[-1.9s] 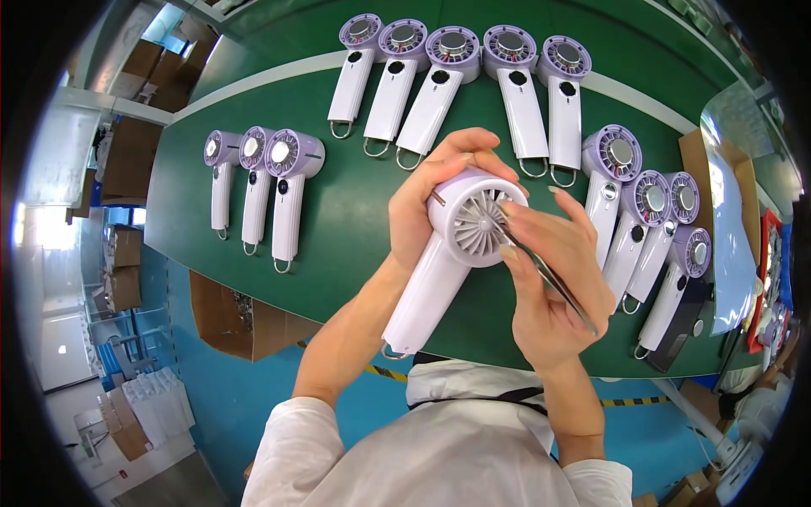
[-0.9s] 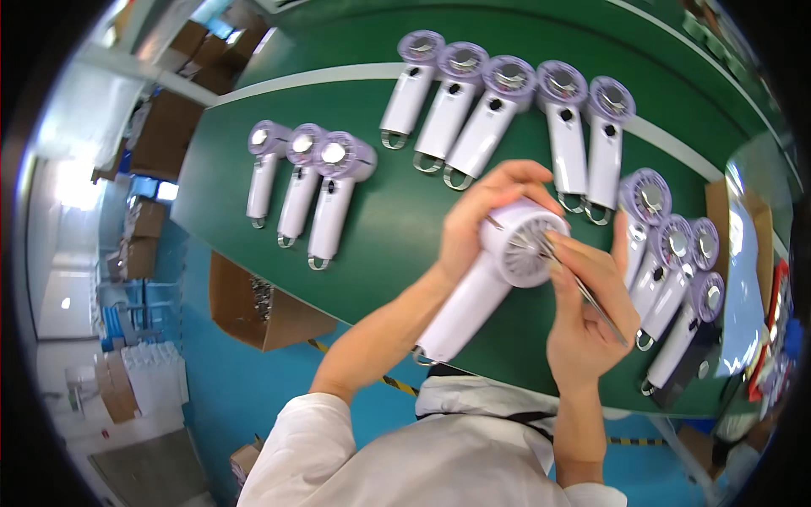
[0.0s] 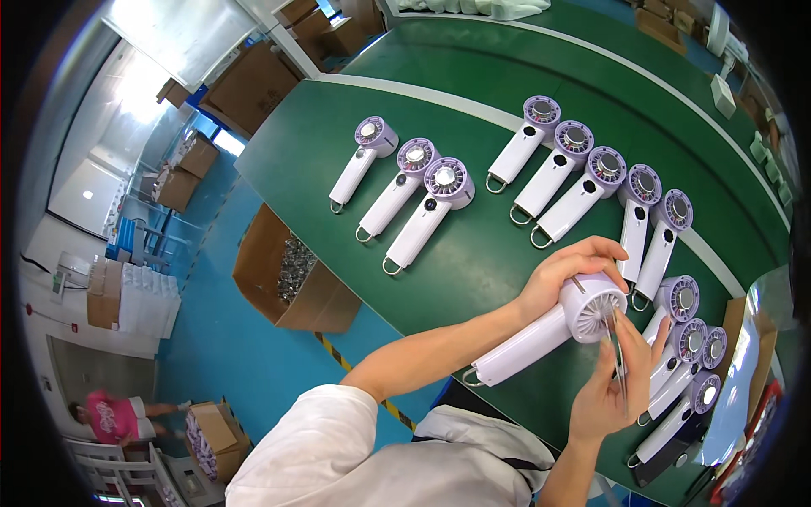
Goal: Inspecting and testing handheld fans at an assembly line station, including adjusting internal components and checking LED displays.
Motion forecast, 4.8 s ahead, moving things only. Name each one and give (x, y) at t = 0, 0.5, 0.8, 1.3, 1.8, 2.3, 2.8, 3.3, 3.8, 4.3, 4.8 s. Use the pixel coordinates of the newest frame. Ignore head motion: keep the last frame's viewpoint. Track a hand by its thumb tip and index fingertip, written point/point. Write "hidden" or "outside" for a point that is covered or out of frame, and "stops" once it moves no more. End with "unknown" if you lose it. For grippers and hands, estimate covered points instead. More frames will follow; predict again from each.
lavender handheld fan: (554, 330) (548, 306) (542, 312) (546, 321) (547, 322) (549, 322) (551, 325) (544, 314) stops
metal tweezers: (620, 359) (650, 393) (624, 371) (614, 373) (612, 370) (610, 367) (615, 362) (612, 381) (630, 364) stops
left hand: (597, 263)/(620, 258) (578, 233)/(603, 231) (580, 242)/(612, 239) (588, 256)/(617, 256) (590, 257)/(618, 257) (590, 258)/(618, 258) (590, 260)/(616, 256) (574, 244)/(605, 240) stops
right hand: (609, 337)/(617, 322) (642, 383)/(656, 352) (598, 352)/(619, 333) (581, 350)/(611, 332) (581, 348)/(611, 328) (578, 343)/(607, 327) (587, 336)/(613, 322) (587, 352)/(613, 337) (627, 362)/(628, 336) (637, 362)/(630, 340) (639, 362)/(631, 341)

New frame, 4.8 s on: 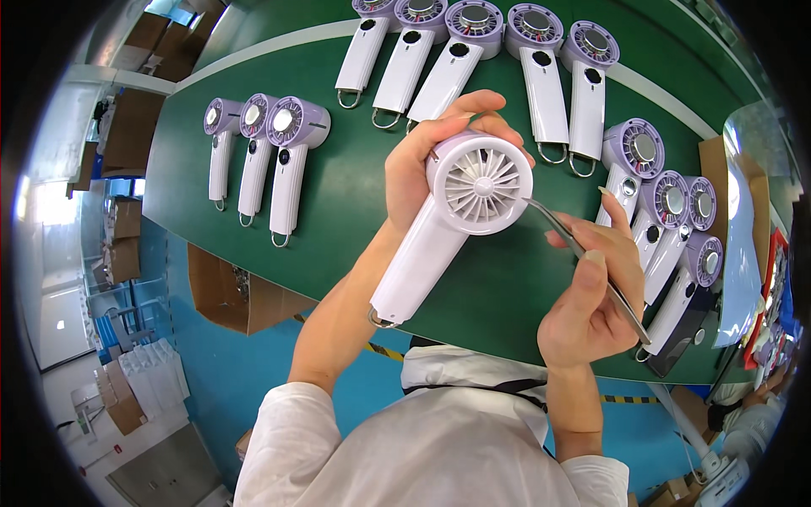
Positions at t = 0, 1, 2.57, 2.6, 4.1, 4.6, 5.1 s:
lavender handheld fan: (445, 222) (460, 231) (462, 240) (463, 240) (468, 229) (187, 69) (192, 81)
metal tweezers: (592, 265) (576, 277) (571, 278) (572, 279) (592, 284) (649, 316) (591, 332)
left hand: (444, 119)/(494, 99) (470, 131)/(518, 118) (505, 139)/(551, 139) (505, 139)/(551, 138) (506, 135)/(539, 127) (169, 56)/(180, 46) (175, 70)/(181, 66)
right hand: (596, 259)/(576, 228) (535, 260)/(548, 229) (532, 257)/(546, 234) (531, 256)/(544, 234) (587, 281)/(582, 267) (650, 298)/(629, 274) (586, 321)/(568, 299)

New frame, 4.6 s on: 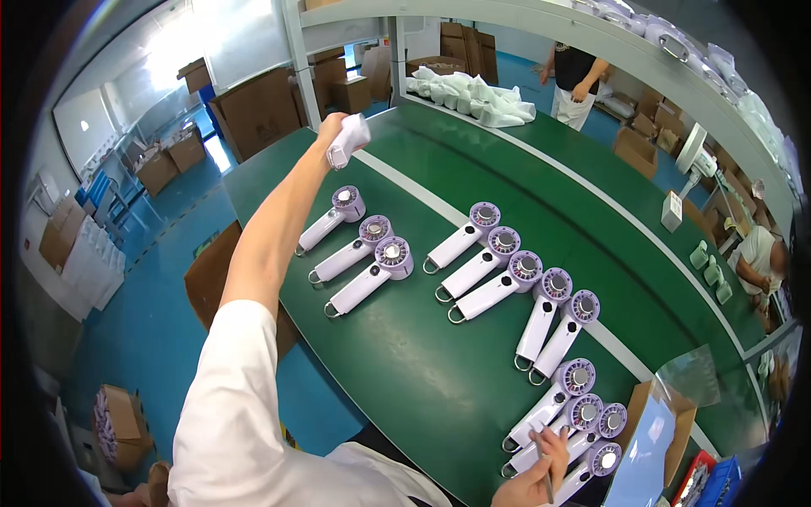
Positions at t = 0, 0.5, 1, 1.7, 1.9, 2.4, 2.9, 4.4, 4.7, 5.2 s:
lavender handheld fan: (348, 138) (336, 142) (348, 142) (409, 234) (440, 326) (438, 362) (440, 374) (438, 385) stops
metal tweezers: (545, 466) (501, 466) (481, 459) (488, 445) (510, 442) (518, 401) (496, 416) (484, 414) stops
left hand: (349, 115)/(359, 117) (335, 122)/(340, 123) (339, 121)/(344, 123) (434, 173)/(460, 166) (482, 267)/(506, 264) (480, 313)/(504, 323) (483, 334)/(506, 347) (490, 347)/(510, 356) stops
right hand: (549, 454)/(539, 439) (501, 456)/(493, 442) (470, 445)/(471, 435) (478, 439)/(482, 425) (496, 433)/(505, 417) (505, 394)/(518, 379) (469, 399)/(486, 385) (471, 400)/(481, 383) stops

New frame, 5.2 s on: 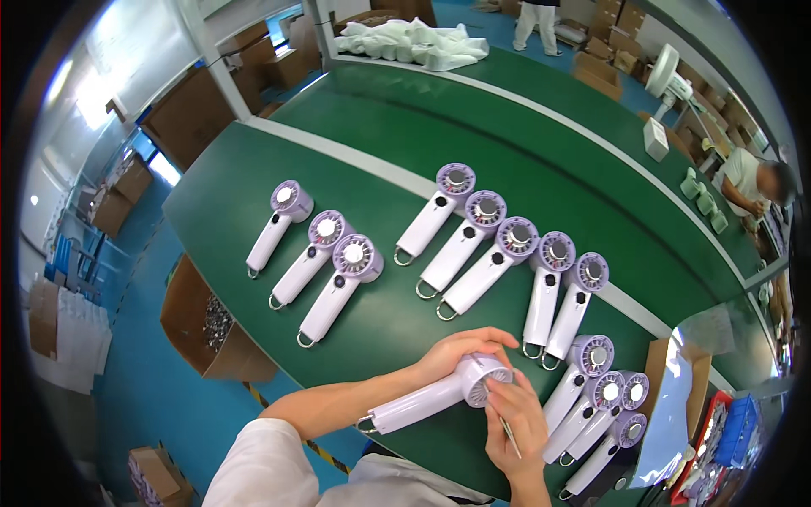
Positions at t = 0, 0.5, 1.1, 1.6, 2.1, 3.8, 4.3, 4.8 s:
lavender handheld fan: (442, 394) (434, 399) (429, 371) (428, 372) (464, 388) (388, 358) (448, 401) (456, 400)
metal tweezers: (507, 428) (493, 444) (538, 430) (538, 420) (470, 414) (422, 395) (450, 405) (475, 413)
left hand: (492, 347)/(514, 345) (486, 349)/(507, 348) (464, 310)/(499, 306) (461, 308)/(500, 308) (498, 342)/(500, 322) unknown
right hand: (488, 406)/(492, 397) (471, 416)/(482, 404) (530, 423)/(534, 402) (528, 407)/(515, 389) (438, 407)/(456, 384) (419, 416)/(423, 404) (433, 417)/(432, 394) (443, 411)/(439, 399)

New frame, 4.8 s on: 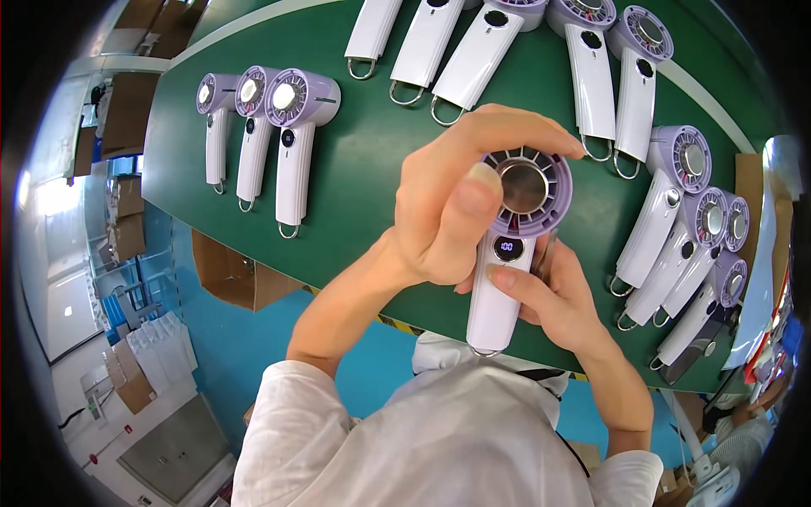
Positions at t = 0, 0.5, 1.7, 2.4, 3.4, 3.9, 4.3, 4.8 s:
lavender handheld fan: (508, 245) (518, 254) (465, 216) (316, 172) (288, 149) stops
metal tweezers: (545, 260) hidden (530, 242) (558, 228) (567, 229) (562, 227) (562, 229) (557, 240)
left hand: (462, 192)/(548, 138) (515, 185)/(567, 149) (477, 208)/(469, 103) (329, 153)/(317, 85) (230, 141)/(213, 115) (256, 158)/(244, 127) (266, 167)/(261, 136) (277, 168)/(261, 138)
right hand: (493, 268)/(484, 245) (512, 264)/(499, 241) (477, 247)/(478, 221) (510, 222)/(502, 209) (518, 223)/(507, 212) (519, 224)/(507, 214) (517, 225)/(507, 211) (508, 234)/(499, 219)

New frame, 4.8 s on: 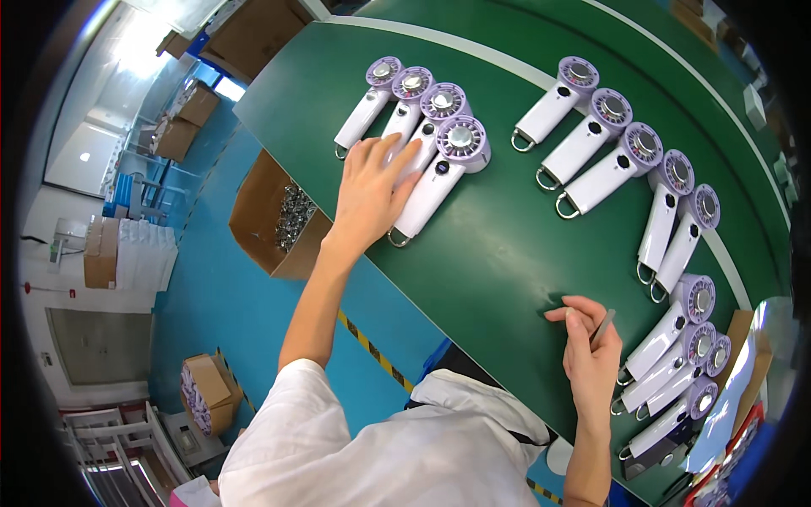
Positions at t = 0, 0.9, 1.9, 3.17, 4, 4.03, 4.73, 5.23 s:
metal tweezers: (602, 330) hidden hidden (576, 431) stops
lavender handheld fan: (673, 324) (673, 324) (673, 324) (590, 346) stops
lavender handheld fan: (675, 365) (675, 365) (675, 365) (630, 378) stops
left hand: (414, 175)/(419, 144) (433, 171)/(425, 147) (659, 436)/(680, 416) (553, 385)/(578, 358) stops
right hand: (573, 314)/(567, 302) (577, 392)/(582, 382) (652, 399)/(667, 384) (579, 412)/(619, 389) stops

